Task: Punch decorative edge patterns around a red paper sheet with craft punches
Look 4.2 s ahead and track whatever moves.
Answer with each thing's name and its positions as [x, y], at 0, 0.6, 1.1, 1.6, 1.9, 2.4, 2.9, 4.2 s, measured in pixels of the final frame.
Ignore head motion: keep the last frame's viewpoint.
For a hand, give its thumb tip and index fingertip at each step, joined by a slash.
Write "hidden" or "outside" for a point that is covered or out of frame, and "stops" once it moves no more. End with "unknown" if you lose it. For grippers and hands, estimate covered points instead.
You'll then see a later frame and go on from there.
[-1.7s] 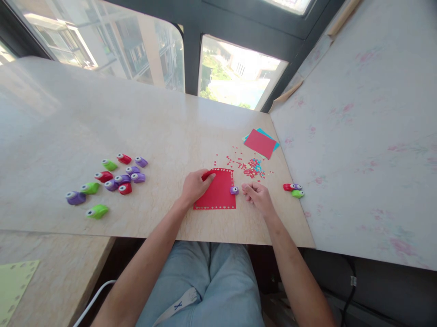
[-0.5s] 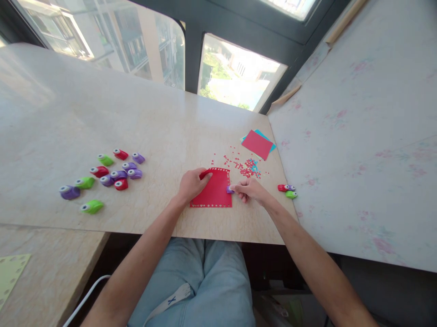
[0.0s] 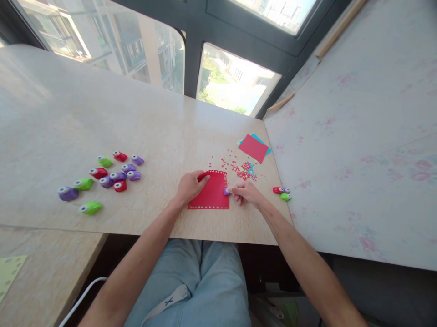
purple craft punch: [227, 192] [228, 192] [229, 193] [239, 193] [263, 202] [292, 208] stops
red craft punch: [277, 190] [277, 190] [277, 190] [277, 190] [277, 190] [277, 190] [273, 188] [235, 187]
right hand: [228, 190]/[235, 196] [228, 189]/[234, 196] [229, 192]/[231, 188] [236, 193]/[236, 190] [261, 200]/[261, 197] [280, 203]/[283, 195] [272, 190]/[278, 187] [231, 188]/[229, 179]

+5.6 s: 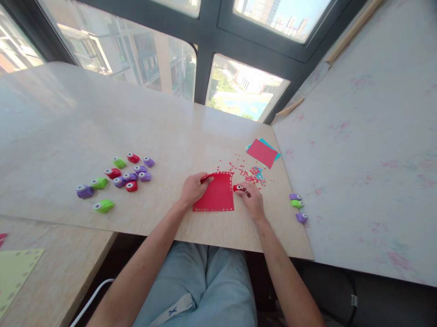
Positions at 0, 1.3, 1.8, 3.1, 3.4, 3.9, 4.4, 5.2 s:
right hand: [237, 189]/[236, 186] [234, 190]/[233, 184] [234, 191]/[232, 186] [234, 185]/[241, 192] [234, 186]/[242, 194] [234, 187]/[242, 196] [238, 183]/[242, 193] [231, 191]/[232, 186]

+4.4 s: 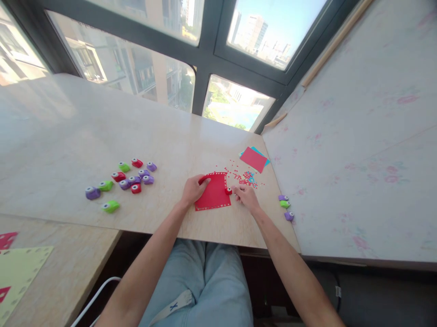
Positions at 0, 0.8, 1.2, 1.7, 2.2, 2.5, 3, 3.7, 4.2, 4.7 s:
red craft punch: [229, 191] [229, 192] [226, 192] [227, 191] [227, 189] [230, 189] [241, 184] [230, 194] [168, 199] [142, 217]
left hand: [208, 179]/[208, 182] [207, 182]/[207, 185] [207, 182]/[207, 184] [207, 182]/[208, 184] [207, 181]/[207, 183] [207, 180]/[207, 183] [207, 181]/[207, 184] [207, 184]/[209, 187] [194, 187]/[198, 187] [205, 184]/[207, 189]
right hand: [233, 185]/[236, 195] [227, 193]/[227, 189] [226, 195]/[225, 190] [226, 194]/[225, 189] [226, 192]/[225, 187] [229, 190]/[228, 187] [241, 183]/[240, 184] [226, 197]/[229, 190] [163, 202]/[164, 197] [139, 225]/[136, 219]

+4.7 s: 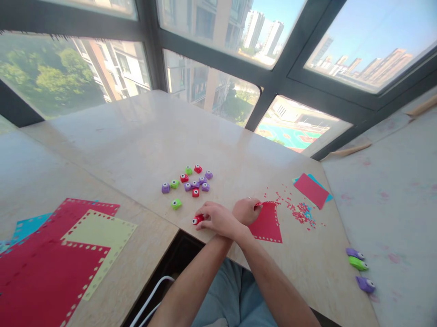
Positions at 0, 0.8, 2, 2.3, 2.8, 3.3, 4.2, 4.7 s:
red paper sheet with punched edges: [266, 222] [268, 209] [267, 213] [267, 213] stops
red craft punch: [199, 220] [195, 199] stops
left hand: [258, 204]/[259, 209] [262, 204]/[261, 208] [262, 199]/[257, 200] stops
right hand: [196, 227]/[194, 220] [261, 213]/[256, 212] [290, 216]/[281, 218] [287, 215]/[281, 219] [290, 215]/[285, 218] [304, 215]/[300, 214] [313, 213]/[303, 219] [325, 223]/[322, 221]

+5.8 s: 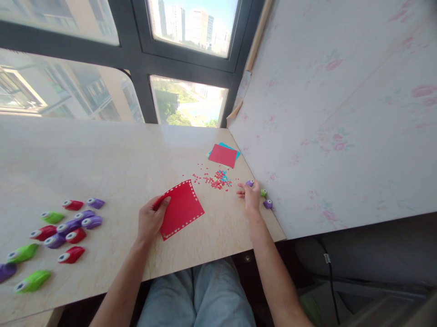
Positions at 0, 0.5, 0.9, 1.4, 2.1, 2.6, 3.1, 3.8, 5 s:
purple craft punch: [250, 184] [241, 186] [230, 192] [207, 203] [200, 202] stops
right hand: [244, 185]/[252, 179] [236, 186]/[236, 180] [230, 192]/[227, 188] [207, 204]/[204, 198] [202, 203]/[201, 199] stops

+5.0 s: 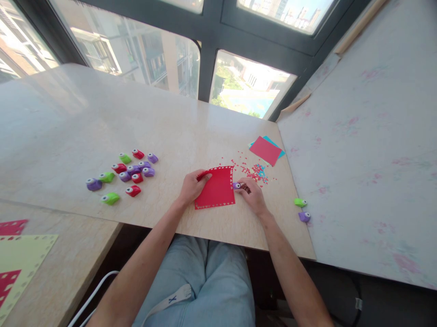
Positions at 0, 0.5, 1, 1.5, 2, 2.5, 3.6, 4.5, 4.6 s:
purple craft punch: [237, 186] [232, 192] stops
right hand: [236, 188]/[237, 184] [231, 195]/[232, 189] [232, 198]/[232, 191] [234, 195]/[232, 188] [234, 193]/[232, 187] [234, 194]/[232, 188] [236, 192]/[240, 188] [232, 191]/[241, 193] [231, 191]/[241, 192]

